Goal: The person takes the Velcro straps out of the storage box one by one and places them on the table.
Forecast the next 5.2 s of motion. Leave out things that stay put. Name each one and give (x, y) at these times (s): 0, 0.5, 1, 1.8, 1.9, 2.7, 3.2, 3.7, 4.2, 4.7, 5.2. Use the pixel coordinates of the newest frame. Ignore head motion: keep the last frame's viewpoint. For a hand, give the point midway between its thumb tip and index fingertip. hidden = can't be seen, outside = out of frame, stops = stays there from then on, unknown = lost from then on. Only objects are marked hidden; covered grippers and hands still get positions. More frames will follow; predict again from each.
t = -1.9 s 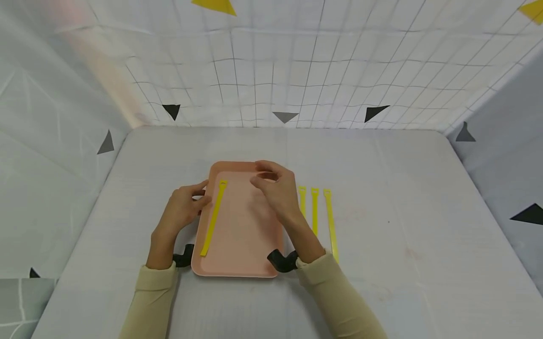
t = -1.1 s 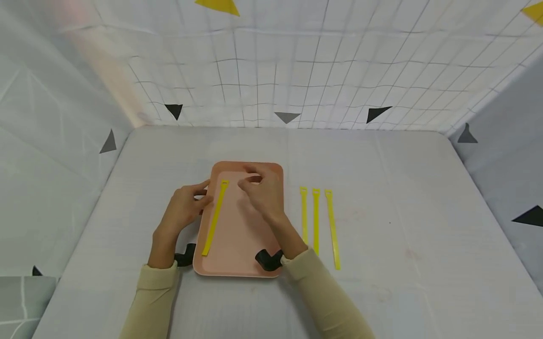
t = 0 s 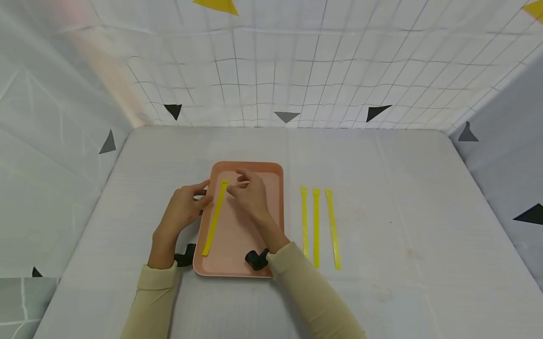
yellow Velcro strap: (216, 218) (216, 218) (216, 218) (216, 221) (216, 221) (219, 214) (220, 210) (227, 208) (237, 202) (239, 203) (252, 202)
right hand: (237, 179) (228, 184) (227, 186) (227, 194) (227, 194) (231, 181) (231, 181) (237, 180) (245, 178) (247, 175) (257, 174)

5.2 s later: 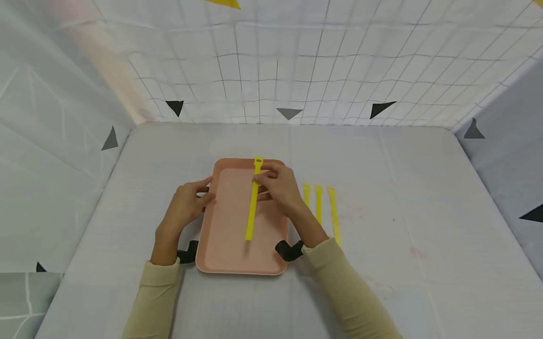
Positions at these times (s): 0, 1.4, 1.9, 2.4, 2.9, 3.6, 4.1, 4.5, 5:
yellow Velcro strap: (254, 199) (273, 200) (284, 202) (293, 205) (302, 207) (324, 209) (333, 212) (337, 215) (345, 221)
right hand: (259, 171) (278, 173) (289, 175) (298, 177) (308, 179) (328, 182) (337, 185) (341, 187) (348, 191)

